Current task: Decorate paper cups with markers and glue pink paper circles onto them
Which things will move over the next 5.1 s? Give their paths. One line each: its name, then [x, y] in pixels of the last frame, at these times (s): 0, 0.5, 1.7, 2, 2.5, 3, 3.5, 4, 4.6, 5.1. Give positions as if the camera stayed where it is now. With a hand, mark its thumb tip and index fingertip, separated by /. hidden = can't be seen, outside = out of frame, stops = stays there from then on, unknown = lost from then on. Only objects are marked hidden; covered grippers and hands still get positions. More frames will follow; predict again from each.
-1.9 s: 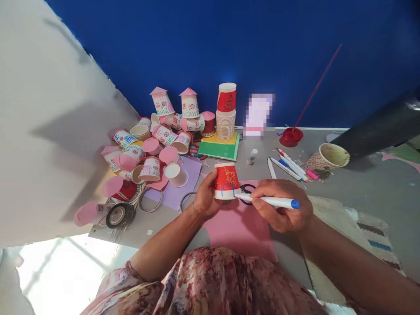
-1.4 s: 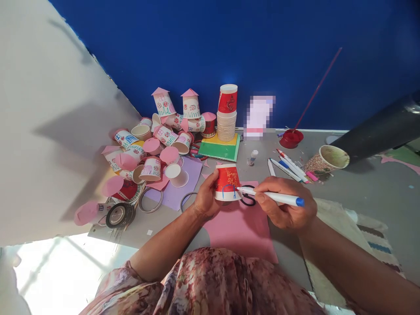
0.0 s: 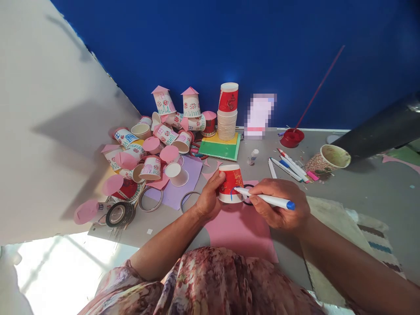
white marker with blue end: [265, 198] [263, 198] [266, 195] [271, 193] [273, 193] [271, 192] [272, 193] [270, 196] [262, 196] [261, 199]
left hand: [226, 171]/[231, 171] [225, 172]/[231, 172] [225, 171]/[231, 171] [223, 170]/[231, 173] [222, 169]/[233, 174] [222, 170]/[232, 175] [223, 170]/[232, 176] [222, 169]/[231, 175] [226, 170]/[231, 175] [226, 171]/[230, 179]
right hand: [252, 195]/[247, 198] [251, 195]/[247, 199] [253, 192]/[248, 196] [258, 188]/[255, 194] [261, 187]/[259, 193] [261, 187]/[259, 195] [261, 188]/[259, 197] [259, 192]/[256, 200] [251, 194]/[245, 197] [248, 197]/[245, 201]

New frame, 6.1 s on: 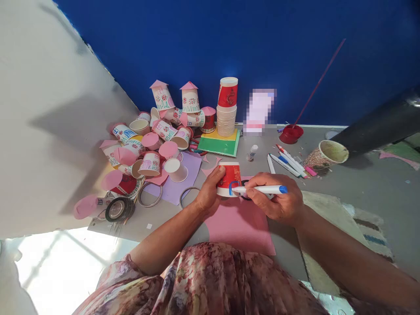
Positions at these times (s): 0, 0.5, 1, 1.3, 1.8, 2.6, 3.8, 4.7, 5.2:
white marker with blue end: [260, 189] [263, 191] [261, 188] [265, 186] [267, 187] [263, 189] [267, 175] [273, 167] [269, 169]
right hand: [248, 188]/[246, 192] [251, 189]/[249, 194] [251, 189]/[247, 193] [254, 184]/[252, 189] [256, 185]/[254, 191] [251, 187]/[248, 193] [256, 176]/[253, 182] [267, 164]/[259, 170] [258, 168]/[256, 171]

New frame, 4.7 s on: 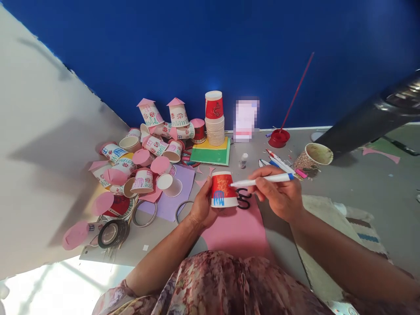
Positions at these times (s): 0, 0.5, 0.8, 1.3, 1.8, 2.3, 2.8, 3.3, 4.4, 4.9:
red and white paper cup: [223, 189] [223, 194] [224, 195] [224, 195] stops
right hand: [256, 177]/[250, 183] [248, 181]/[247, 183] stops

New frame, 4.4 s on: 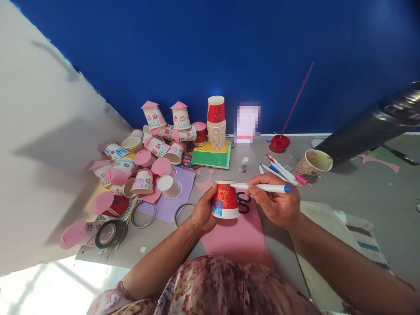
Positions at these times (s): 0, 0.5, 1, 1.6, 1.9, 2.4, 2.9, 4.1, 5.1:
white marker with blue end: [261, 187] [259, 188] [260, 189] [266, 192] [267, 193] [269, 191] [270, 191] [264, 197] [268, 196]
right hand: [251, 185]/[248, 190] [248, 186]/[245, 189] [250, 187]/[247, 190] [253, 191]/[249, 194] [253, 191]/[249, 193] [255, 190]/[251, 192] [256, 188]/[252, 192] [253, 195]/[250, 200] [255, 193]/[252, 199]

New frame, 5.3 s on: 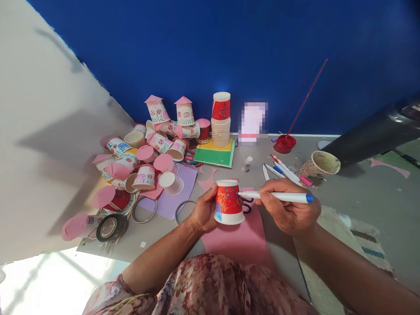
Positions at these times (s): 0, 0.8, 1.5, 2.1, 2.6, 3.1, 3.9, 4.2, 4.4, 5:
red and white paper cup: [229, 202] [232, 205] [231, 205] [231, 204] [229, 199] [221, 189] [247, 222] [252, 226] [250, 229] [237, 196]
white marker with blue end: [276, 196] [274, 202] [280, 198] [273, 202] [282, 191] [250, 196] [262, 190] [262, 190] [260, 194] [272, 175]
left hand: [219, 181]/[236, 183] [223, 186]/[241, 188] [222, 185]/[240, 188] [221, 185]/[240, 188] [219, 181]/[235, 185] [207, 175]/[224, 177] [225, 240]/[254, 197] [225, 252]/[253, 193] [223, 253]/[253, 195] [230, 221]/[234, 173]
right hand: [261, 192]/[258, 197] [260, 197]/[255, 205] [265, 194]/[261, 199] [260, 195]/[258, 203] [266, 189]/[261, 191] [238, 203]/[237, 196] [252, 196]/[250, 198] [252, 196]/[250, 198] [248, 200]/[246, 201] [258, 180]/[259, 177]

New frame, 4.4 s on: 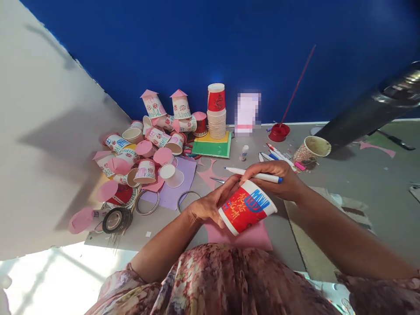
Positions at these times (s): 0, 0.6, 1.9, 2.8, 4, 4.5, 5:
red and white paper cup: [247, 207] [234, 180] [230, 174] stops
white marker with blue end: [255, 175] [265, 159] [270, 176] [272, 178] [274, 177] [279, 176] [281, 176]
left hand: [224, 228]/[249, 178] [229, 200]/[231, 160] [241, 196]/[223, 161] stops
right hand: [244, 181]/[243, 183] [253, 164]/[254, 161] [255, 178]/[252, 178] [256, 178]/[255, 183] [257, 176]/[254, 180] [261, 174]/[261, 180] [262, 175]/[262, 180]

